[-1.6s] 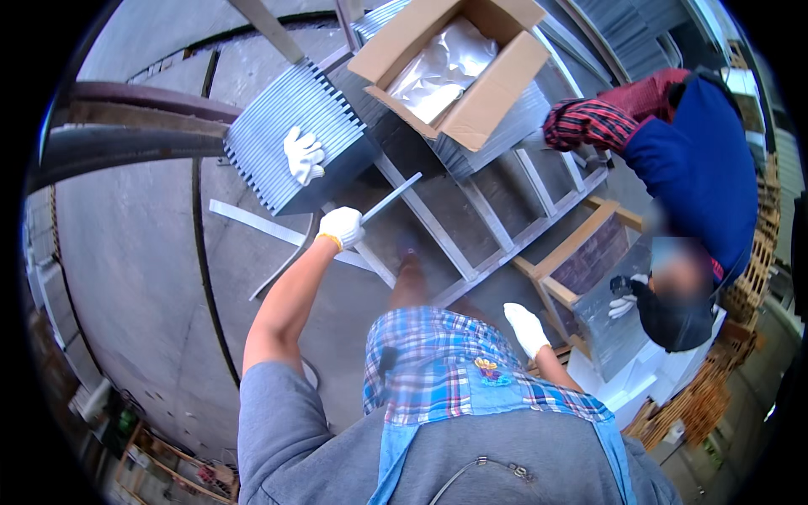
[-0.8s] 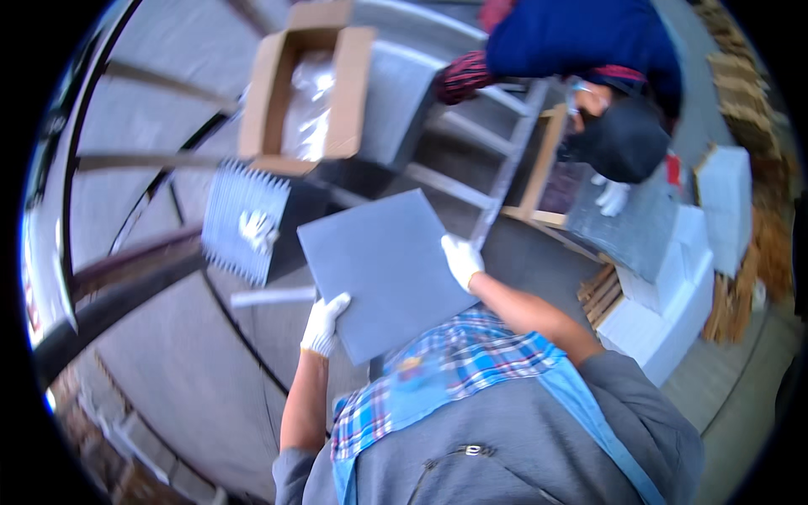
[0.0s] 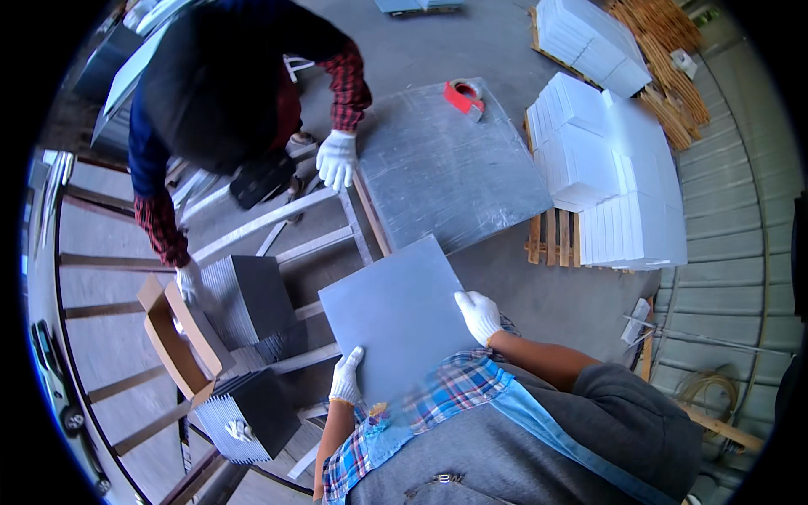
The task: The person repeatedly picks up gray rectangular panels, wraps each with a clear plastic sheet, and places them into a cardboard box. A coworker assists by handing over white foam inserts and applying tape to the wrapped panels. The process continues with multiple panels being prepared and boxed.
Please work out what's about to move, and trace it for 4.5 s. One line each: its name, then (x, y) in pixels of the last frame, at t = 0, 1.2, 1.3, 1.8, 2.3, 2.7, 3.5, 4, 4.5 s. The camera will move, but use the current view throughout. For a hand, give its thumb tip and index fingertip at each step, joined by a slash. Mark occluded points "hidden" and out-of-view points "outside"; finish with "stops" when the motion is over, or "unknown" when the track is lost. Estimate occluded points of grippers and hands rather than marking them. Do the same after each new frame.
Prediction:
gray square panel: (401, 316) (432, 213) (436, 211) (428, 210) (428, 213) (432, 209) (425, 219) (416, 187) (419, 181)
left hand: (359, 348)/(366, 347) (364, 250)/(368, 267) (367, 246)/(375, 270) (367, 245)/(381, 267) (350, 254)/(373, 264) (373, 290)/(399, 301) (374, 284)/(400, 288) (384, 261)/(395, 270) (384, 264)/(397, 269)
right hand: (459, 292)/(462, 301) (368, 236)/(362, 212) (377, 208)/(374, 182) (460, 231)/(469, 205) (390, 264)/(386, 237) (396, 191)/(402, 166) (486, 247)/(498, 257) (468, 199)/(481, 187) (349, 179)/(356, 149)

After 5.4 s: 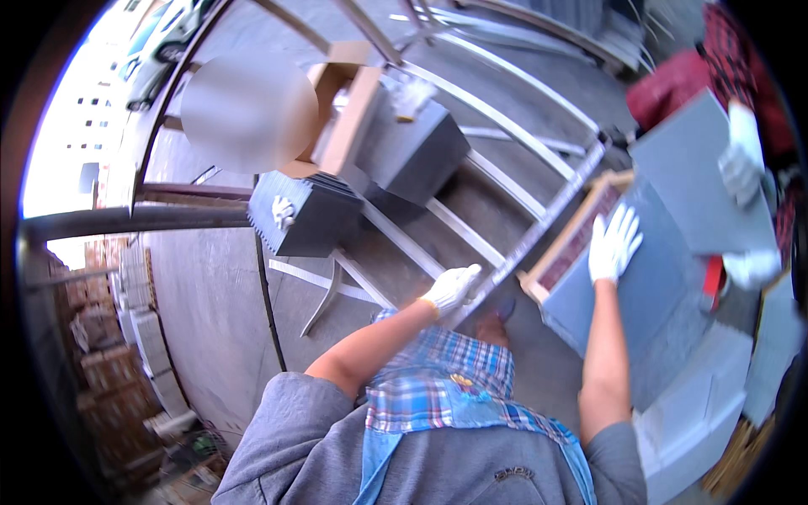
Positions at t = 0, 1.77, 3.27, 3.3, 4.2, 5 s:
clear plastic sheet: hidden (322, 140) (318, 138) (320, 140) (542, 244) (558, 225)
left hand: (479, 268)/(474, 283) (341, 152)/(339, 151) (310, 89)/(318, 94) (309, 86)/(318, 90) (551, 177)/(544, 196) (459, 130)/(467, 140)
right hand: (600, 219)/(623, 208) (331, 138)/(353, 113) (331, 125)/(336, 112) (338, 124)/(340, 114) (554, 215)/(551, 203) (639, 260)/(632, 253)

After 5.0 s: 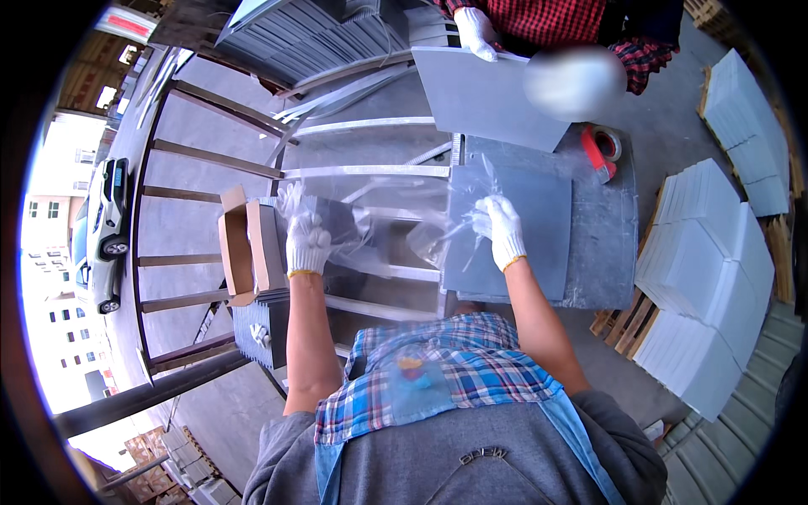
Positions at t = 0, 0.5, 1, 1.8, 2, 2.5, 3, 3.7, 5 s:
clear plastic sheet: (398, 227) (469, 251) (482, 248) (497, 233) (501, 238) (509, 251) (507, 251) (521, 250) (507, 237)
clear plastic sheet: hidden hidden hidden hidden (419, 209) (440, 226) (431, 226) (419, 228) (413, 228)
left hand: (301, 215)/(307, 218) (424, 242)/(407, 224) (450, 221)/(446, 228) (443, 184)/(439, 164) (476, 231)/(479, 221) (498, 230)/(497, 208) (496, 226)/(493, 203) (490, 202)/(482, 201) (485, 191)/(474, 175)
right hand: (490, 200)/(484, 199) (530, 231)/(524, 232) (530, 235)/(525, 235) (543, 216)/(538, 218) (542, 215)/(538, 215) (559, 217)/(562, 216) (518, 250)/(534, 236) (471, 260)/(482, 239) (542, 249)/(564, 240)

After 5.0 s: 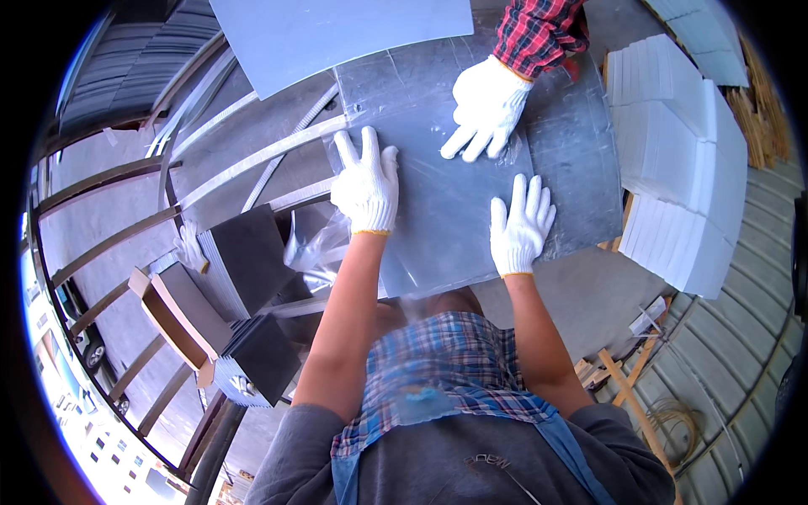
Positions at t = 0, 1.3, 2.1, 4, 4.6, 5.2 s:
gray square panel: hidden hidden hidden (279, 364) (286, 386) (303, 370)
clear plastic sheet: (316, 246) (359, 254) hidden hidden hidden hidden
left hand: (391, 151)/(369, 133) (338, 155)/(337, 141) (335, 172)/(333, 163) (293, 391)/(292, 393) (291, 422)/(286, 420) (283, 397)/(299, 394)
right hand: (497, 199)/(523, 177) (555, 236)/(575, 230) (545, 244)/(562, 230) (259, 344)/(245, 337) (268, 371)/(264, 367) (249, 338)/(267, 337)

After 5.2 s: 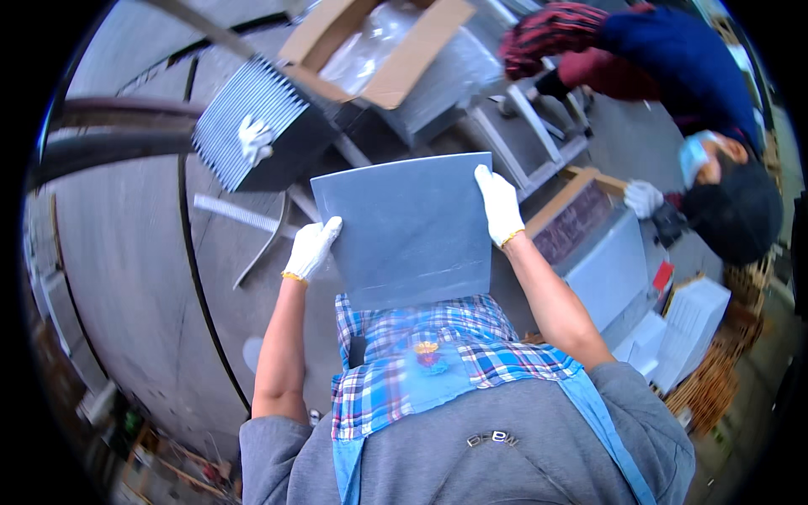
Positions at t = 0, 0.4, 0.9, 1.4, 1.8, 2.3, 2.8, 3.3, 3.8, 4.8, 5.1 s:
gray square panel: (407, 231) (493, 256) (569, 279) (589, 269) (589, 269) (611, 276) stops
clear plastic sheet: hidden hidden (531, 262) (561, 259) (564, 257) (567, 229) (512, 302) (501, 294) (510, 302) (591, 290) (603, 287)
left hand: (338, 220)/(334, 235) (453, 214)/(431, 222) (595, 239)/(563, 230) (616, 233)/(585, 219) (612, 229)/(586, 215) (603, 205)/(588, 196) (536, 295)/(526, 280) (512, 297)/(512, 293) (520, 293)/(526, 281) (619, 280)/(601, 266) (610, 287)/(599, 278)
right hand: (480, 169)/(470, 185) (586, 244)/(571, 243) (634, 297)/(620, 296) (643, 282)/(630, 288) (639, 281)/(634, 288) (617, 256)/(631, 245) (636, 256)/(648, 254) (576, 272)/(595, 258) (602, 292)/(614, 292) (604, 292)/(598, 288) (607, 298)/(604, 295)

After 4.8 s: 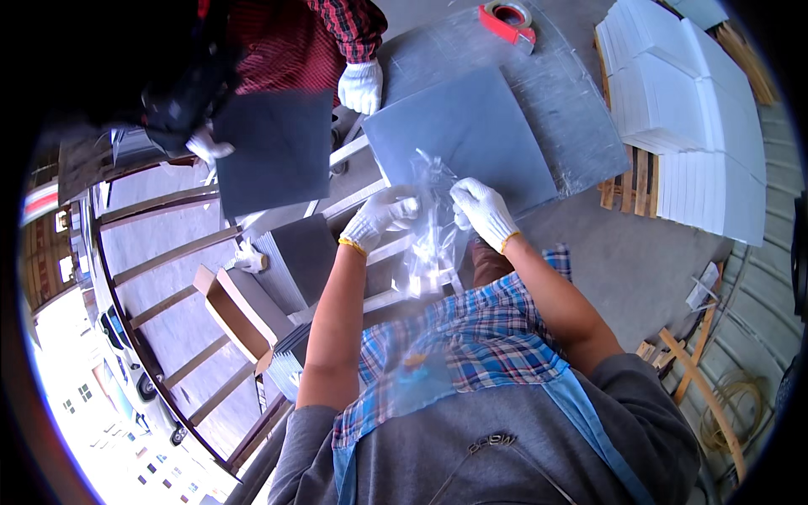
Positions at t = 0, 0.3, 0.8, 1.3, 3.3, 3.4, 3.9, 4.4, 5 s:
clear plastic sheet: (432, 227) (445, 195) (452, 190) (458, 155) (449, 153) (454, 147) (451, 152) (459, 160) hidden
left hand: (412, 197)/(415, 196) (427, 203)/(429, 202) (400, 161)/(400, 166) (412, 120)/(410, 103) (372, 122)/(366, 118) (391, 121)/(385, 103) (420, 128)/(387, 114) (420, 138)/(389, 124) (385, 158)/(384, 153)
right hand: (453, 193)/(451, 195) (476, 176)/(477, 175) (505, 165)/(505, 165) (497, 143)/(500, 145) (451, 122)/(446, 100) (450, 122)/(445, 101) (449, 119)/(457, 92) (491, 155)/(500, 115) (540, 179)/(553, 154)

